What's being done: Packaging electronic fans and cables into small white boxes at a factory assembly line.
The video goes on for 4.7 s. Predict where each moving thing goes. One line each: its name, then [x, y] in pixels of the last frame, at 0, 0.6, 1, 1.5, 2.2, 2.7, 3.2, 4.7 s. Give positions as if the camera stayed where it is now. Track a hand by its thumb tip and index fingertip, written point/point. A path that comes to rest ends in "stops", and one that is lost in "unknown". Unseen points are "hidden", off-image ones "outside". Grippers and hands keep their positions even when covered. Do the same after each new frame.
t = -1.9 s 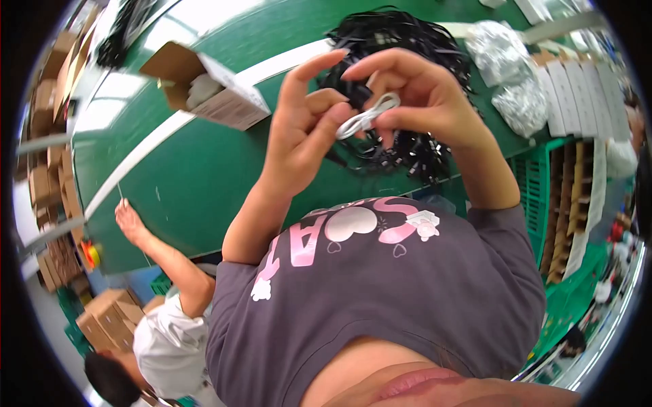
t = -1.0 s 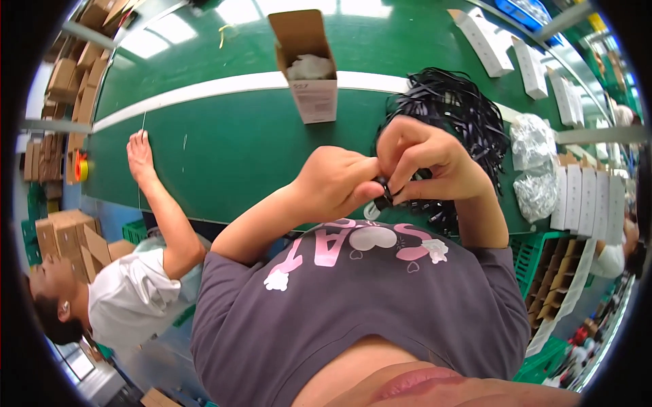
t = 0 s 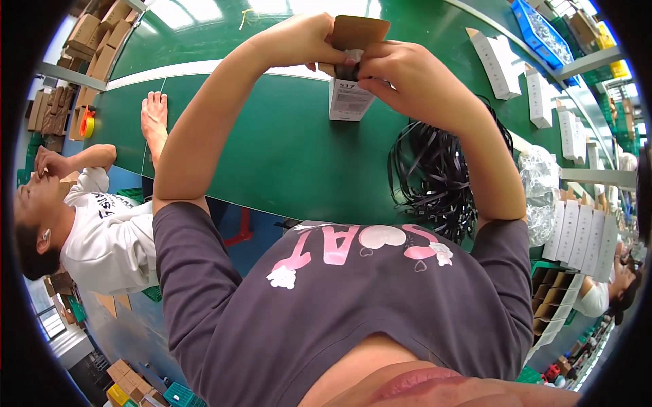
white mini fan box: [350, 85] [357, 88] [355, 85] [360, 86] [361, 86] [319, 76] [102, 121] [102, 121]
white mini fan box: [496, 65] [496, 65] [496, 65] [496, 65] [496, 65] [496, 65] [496, 65] [408, 26]
white mini fan box: [539, 99] [539, 99] [539, 99] [539, 99] [539, 99] [539, 99] [489, 58] [422, 36]
white mini fan box: [567, 133] [567, 133] [567, 133] [567, 133] [567, 133] [567, 133] [567, 133] [466, 44]
white mini fan box: [580, 139] [580, 139] [580, 139] [580, 139] [580, 139] [580, 139] [580, 139] [487, 54]
left hand: [335, 62]/[335, 59] [344, 62]/[346, 61] [349, 62]/[347, 53] [342, 77]/[350, 60] [352, 92]/[360, 66] [329, 101]/[292, 61] [338, 57]/[327, 22] [397, 44]/[379, 32]
right hand: [381, 78]/[372, 72] [386, 74]/[381, 75] [381, 71]/[372, 66] [374, 97]/[374, 78] [379, 100]/[381, 68] [389, 91]/[394, 74] [479, 71]/[488, 65] [474, 53]/[462, 57]

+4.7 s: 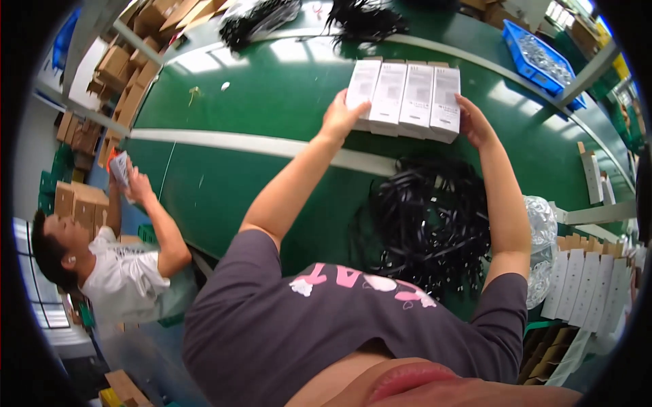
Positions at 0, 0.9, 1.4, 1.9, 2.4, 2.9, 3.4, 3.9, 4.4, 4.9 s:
white mini fan box: [363, 90] [216, 167] [220, 175] [220, 175] [220, 175] [220, 175] [220, 175] [220, 175] [220, 175] [242, 172]
white mini fan box: [388, 95] [249, 165] [251, 180] stops
white mini fan box: [417, 99] [284, 184] stops
white mini fan box: [445, 103] [323, 182] stops
black lanyard: hidden [414, 156] [517, 200] [470, 319] [375, 271] [391, 260] [361, 235] [354, 250] [291, 250] [207, 149]
coiled white USB cable: hidden hidden hidden hidden hidden [541, 257] [361, 212] [319, 230] [280, 246] [196, 141]
left hand: [366, 106]/[352, 95] [265, 197]/[221, 180] [275, 225]/[211, 227] [455, 327]/[500, 256] [366, 271]/[354, 270] [373, 262]/[390, 257] [352, 233]/[353, 235] [341, 257]/[327, 248] [286, 228]/[307, 233] [225, 143]/[229, 126]
right hand: [451, 100]/[442, 105] [416, 151]/[409, 132] unknown

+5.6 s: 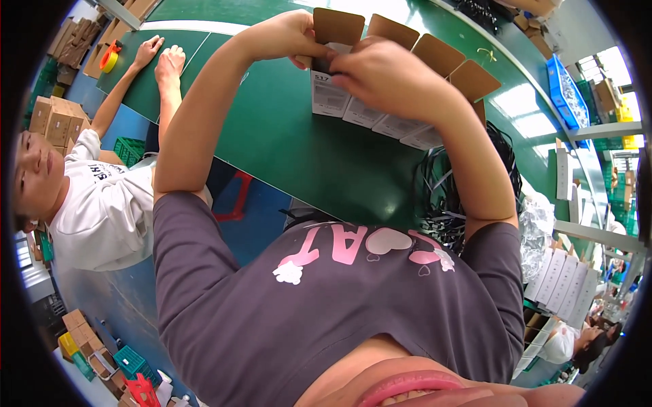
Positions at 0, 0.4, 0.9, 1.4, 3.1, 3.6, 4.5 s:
white mini fan box: [331, 83] [327, 108] [313, 122] [312, 117] [150, 58] stops
black lanyard: hidden hidden hidden hidden [573, 186] [603, 244] [547, 171]
left hand: [327, 55]/[326, 51] [323, 77]/[325, 68] [300, 121]/[320, 119] [318, 133]/[321, 96] [487, 83]/outside [593, 119]/[583, 127] [556, 167]/[538, 162]
right hand: [339, 67]/[339, 66] [359, 135]/[360, 122] [350, 145]/[348, 126] [341, 138]/[341, 107] unknown

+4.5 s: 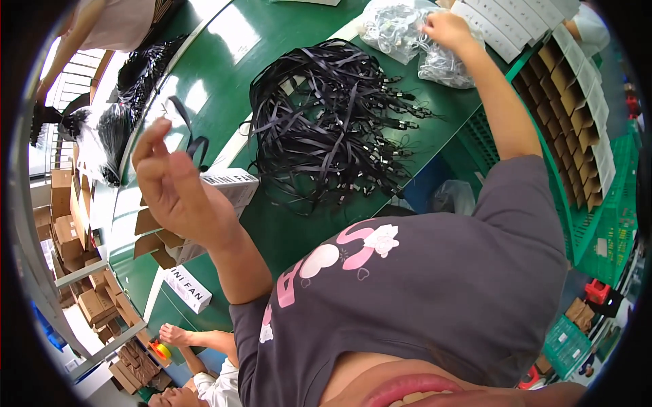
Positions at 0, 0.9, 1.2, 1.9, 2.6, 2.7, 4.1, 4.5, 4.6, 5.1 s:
white mini fan box: [175, 254] [175, 254] [175, 254] [175, 254] [175, 254] [175, 254] [208, 216] [217, 212] [218, 215] [188, 237]
black lanyard: [192, 140] [268, 171] [250, 158] [331, 187] [292, 229] [261, 238] [256, 251] [256, 251] [256, 251] [279, 241]
coiled white USB cable: [424, 31] [308, 188] [288, 140] [368, 160] [326, 231] [292, 242] [279, 225] [279, 225] [278, 221] [249, 203]
left hand: [168, 154]/[178, 169] [247, 203]/[243, 193] [242, 206]/[239, 207] [284, 220]/[276, 220] [253, 263]/[270, 263] [236, 272]/[258, 271] [181, 226]/[185, 228] [179, 227]/[171, 220] [177, 231]/[162, 223] [286, 226]/[272, 220]
right hand: [412, 25]/[411, 20] [276, 205]/[244, 181] [262, 185]/[247, 173] [278, 191]/[272, 182] [265, 265]/[262, 267] [241, 277]/[236, 279] [183, 251]/[176, 255] [285, 205]/[283, 199] [293, 211]/[285, 206] [274, 190]/[263, 183]

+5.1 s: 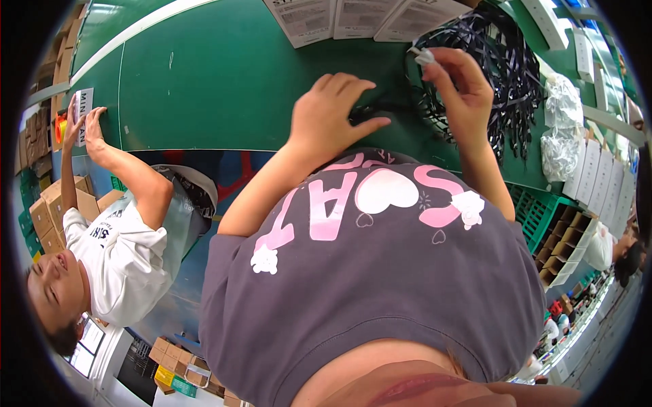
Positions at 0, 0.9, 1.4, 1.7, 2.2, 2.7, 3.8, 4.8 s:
white mini fan box: [306, 20] [306, 20] [306, 20] [306, 20] [301, 10] [295, 4] [270, 35] [69, 103]
black lanyard: [367, 112] [394, 88] [402, 129] [385, 51] outside outside hidden hidden
coiled white USB cable: [423, 57] [383, 83] [392, 149] [364, 66] outside hidden hidden hidden
left hand: [374, 103]/[371, 84] [372, 106]/[370, 101] [379, 119]/[364, 106] [380, 45]/[371, 55] outside outside [273, 46]/[274, 8] [200, 28]/[167, 8]
right hand: [428, 73]/[426, 55] [406, 91]/[405, 85] [405, 112]/[396, 103] [386, 85]/[385, 66] outside outside [318, 47]/[299, 6] [446, 7]/[449, 5]

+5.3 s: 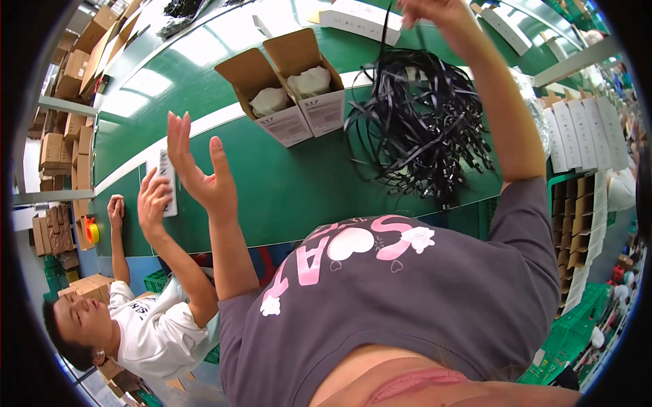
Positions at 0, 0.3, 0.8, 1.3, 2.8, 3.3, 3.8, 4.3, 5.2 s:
white mini fan box: [277, 112] [277, 112] [277, 112] [277, 112] [277, 112] [302, 109] [293, 106] [268, 138] [269, 137]
black lanyard: [387, 31] [405, 44] [439, 72] [419, 131] [340, 149] [263, 69] [261, 103] hidden hidden
coiled white USB cable: hidden hidden hidden [541, 123] [316, 155] [249, 67] hidden hidden hidden
left hand: [217, 135]/[189, 112] [249, 35]/outside [418, 92]/[422, 100] [404, 140]/[412, 136] [338, 160]/[338, 159] [236, 52]/[223, 47] [259, 70]/[256, 69] [252, 123]/[252, 107] [286, 149]/[228, 131]

